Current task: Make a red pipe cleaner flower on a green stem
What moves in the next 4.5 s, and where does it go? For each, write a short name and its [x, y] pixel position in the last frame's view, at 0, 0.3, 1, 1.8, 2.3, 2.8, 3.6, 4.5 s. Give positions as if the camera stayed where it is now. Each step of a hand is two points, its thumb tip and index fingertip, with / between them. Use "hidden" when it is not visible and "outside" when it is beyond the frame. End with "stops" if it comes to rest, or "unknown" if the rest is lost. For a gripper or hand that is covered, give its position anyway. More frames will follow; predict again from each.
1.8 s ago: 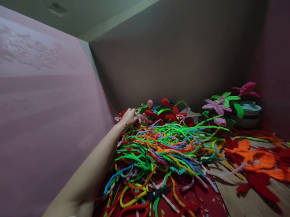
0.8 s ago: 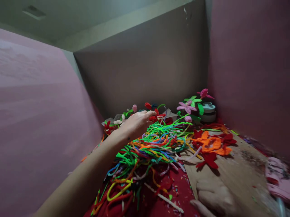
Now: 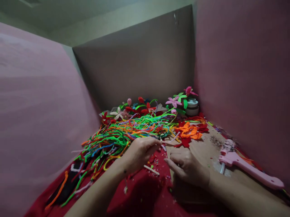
left hand: [158, 145]/[162, 146] [139, 134]/[141, 134] [143, 144]/[146, 142] [144, 148]/[147, 142] [141, 144]/[145, 142] [138, 142]/[142, 135] [135, 140]/[137, 137] [119, 179]/[123, 179]
right hand: [169, 159]/[178, 171] [172, 144]/[179, 159] [169, 152]/[180, 165] [169, 156]/[181, 168] [170, 151]/[180, 164] [157, 180]/[170, 195] [156, 181]/[165, 191] [154, 172]/[161, 181]

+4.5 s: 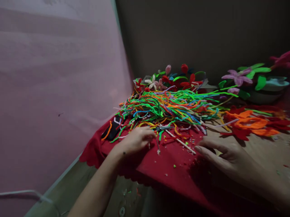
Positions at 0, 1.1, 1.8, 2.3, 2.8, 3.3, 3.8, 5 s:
green wire stem: hidden [198, 169] [211, 135] [218, 130] [214, 130] [217, 129] [212, 128] [222, 128]
pile of multicolored pipe cleaners: [165, 107] [165, 107] [165, 107] [165, 107] [167, 102] [168, 97] [165, 99] [164, 97]
left hand: [152, 139]/[155, 141] [186, 170]/[189, 161] [222, 180]/[226, 176] [168, 127]/[173, 128] [161, 111]/[171, 107] [166, 101]/[171, 93] [168, 108]/[170, 103] [175, 112]/[178, 111]
right hand: [199, 148]/[203, 158] [197, 147]/[197, 151] [207, 134]/[210, 131] [216, 128]/[212, 127] [212, 131]/[207, 131] [215, 128]/[210, 129] [210, 130]/[209, 130] [210, 129]/[209, 131]

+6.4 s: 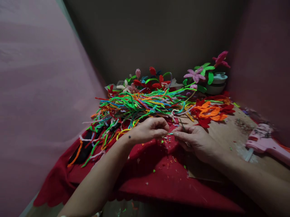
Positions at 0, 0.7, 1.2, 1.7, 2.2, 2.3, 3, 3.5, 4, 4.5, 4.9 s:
green wire stem: [183, 125] [195, 134] [193, 135] [185, 132] [177, 129] [177, 130] [175, 131] [175, 131] [175, 132] stops
small cream flower stamen bunch with green base: [171, 134] [176, 119] [175, 122] [170, 124] [164, 118] [163, 118] [164, 120] stops
left hand: [169, 134]/[169, 133] [164, 118]/[164, 118] unknown
right hand: [173, 132]/[175, 134] [184, 123]/[183, 124] [182, 123]/[182, 127] [179, 126]/[176, 129] [180, 127]/[172, 131] [177, 129]/[170, 132] [173, 135]/[167, 142] [172, 135]/[168, 143] [172, 135]/[168, 144] [172, 136]/[169, 146] [172, 137]/[169, 147]

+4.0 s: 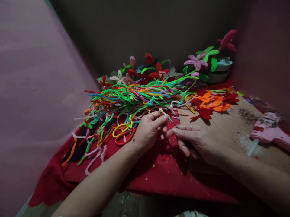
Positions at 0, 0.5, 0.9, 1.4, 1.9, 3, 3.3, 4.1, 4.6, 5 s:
green wire stem: [175, 125] [175, 127] [175, 127] [175, 128] [176, 129] [177, 151] [176, 152] [171, 137] [170, 133] [166, 134]
small cream flower stamen bunch with green base: [163, 112] [163, 113] [163, 113] [166, 111] [165, 111] [174, 114] [174, 114] [179, 117] [183, 119] [184, 117]
left hand: [170, 116]/[171, 119] [171, 118]/[171, 122] [171, 119]/[172, 122] [172, 120]/[172, 120] [172, 121]/[173, 120] [176, 123]/[177, 126] [177, 123]/[176, 128] [179, 126]/[174, 131] [181, 128]/[176, 137] [181, 130]/[178, 133]
right hand: [172, 129]/[168, 139] [171, 130]/[169, 141] [171, 131]/[169, 142] [171, 130]/[169, 142] [180, 125]/[173, 134] [172, 128]/[176, 137] [171, 131]/[171, 138] [177, 123]/[176, 121] [179, 124]/[178, 126] [181, 121]/[178, 121]

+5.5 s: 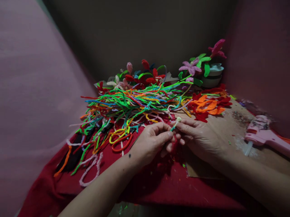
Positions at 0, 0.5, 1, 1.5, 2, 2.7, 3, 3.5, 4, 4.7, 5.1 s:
green wire stem: [156, 139] [151, 132] [149, 130] [150, 130] [148, 129] [148, 130] [149, 129] [150, 128] [150, 129] [155, 130] [157, 130]
small cream flower stamen bunch with green base: [178, 121] [178, 122] [178, 122] [179, 121] [178, 124] [176, 125] [177, 125] [179, 121] [177, 122] [166, 113] [164, 114]
left hand: [175, 133]/[176, 137] [175, 129]/[175, 137] [178, 133]/[176, 136] [176, 130]/[174, 136] [178, 134]/[180, 143] [175, 141]/[180, 145] [175, 142]/[180, 145] [174, 131]/[172, 138] [175, 131]/[172, 137] [166, 123]/[166, 129] [165, 123]/[164, 128]
right hand: [174, 125]/[173, 127] [175, 126]/[173, 126] [175, 126]/[172, 124] [176, 125]/[174, 124] [173, 129]/[171, 128] [173, 132]/[169, 132] [173, 133]/[171, 133] [176, 127]/[177, 127] [176, 127]/[174, 126] [184, 123]/[175, 120] [201, 151]/[188, 137]

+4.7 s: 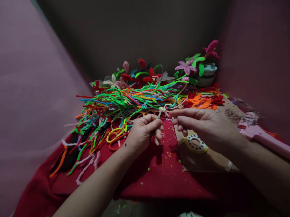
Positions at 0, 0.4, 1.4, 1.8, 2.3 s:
green wire stem: [152, 128] [153, 128] [145, 120] [145, 117] [149, 118]
small cream flower stamen bunch with green base: [162, 111] [160, 112] [146, 106] [146, 105] [149, 106]
yellow tape dispenser: [196, 143] [192, 142] [168, 132] [172, 133] hidden
left hand: [162, 120]/[162, 126] [161, 121]/[160, 126] [151, 115]/[152, 119] [151, 114]/[150, 119] [154, 116]/[153, 121]
right hand: [179, 120]/[171, 117] [195, 147]/[183, 134] [167, 132]/[159, 121] [173, 131]/[160, 128] [160, 127]/[164, 133]

